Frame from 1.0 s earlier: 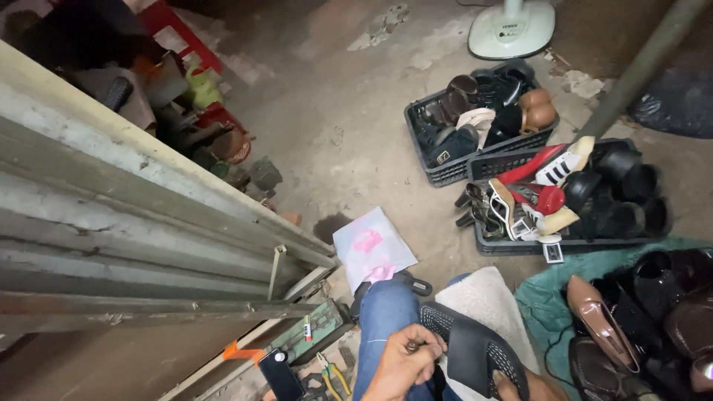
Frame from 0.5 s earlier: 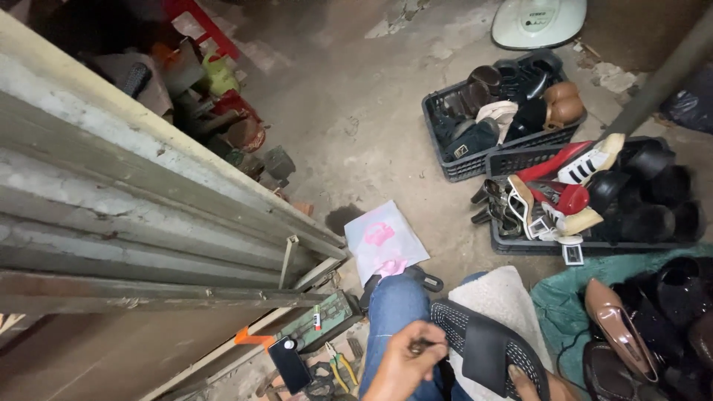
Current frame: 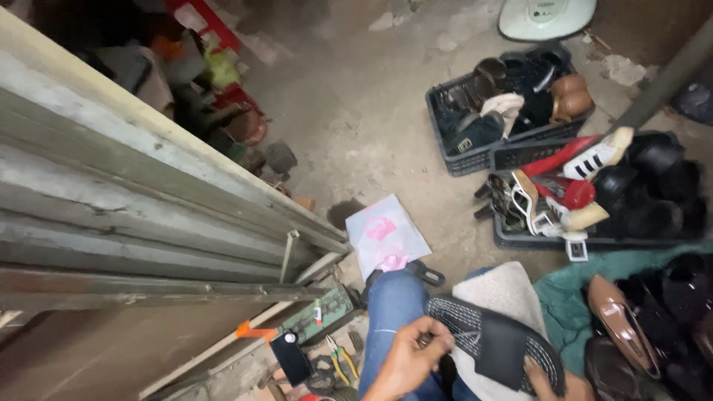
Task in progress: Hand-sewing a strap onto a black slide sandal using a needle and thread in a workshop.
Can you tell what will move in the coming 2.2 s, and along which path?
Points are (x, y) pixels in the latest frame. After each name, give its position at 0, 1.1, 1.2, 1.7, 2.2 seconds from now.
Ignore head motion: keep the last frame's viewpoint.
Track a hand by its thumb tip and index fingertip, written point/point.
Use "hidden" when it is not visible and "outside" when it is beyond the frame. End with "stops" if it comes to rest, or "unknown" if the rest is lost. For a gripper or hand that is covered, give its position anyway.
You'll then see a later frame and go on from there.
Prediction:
sewing awl needle: (426, 340) (463, 341) (460, 344) (467, 344) (460, 356)
white thread: (388, 332) (406, 328) stops
left hand: (450, 338)/(447, 342) (478, 338)/(470, 329) (470, 336)/(470, 326) (477, 340)/(479, 332) (483, 363)/(484, 361)
right hand: (528, 364)/(540, 359) (547, 366)/(553, 398) stops

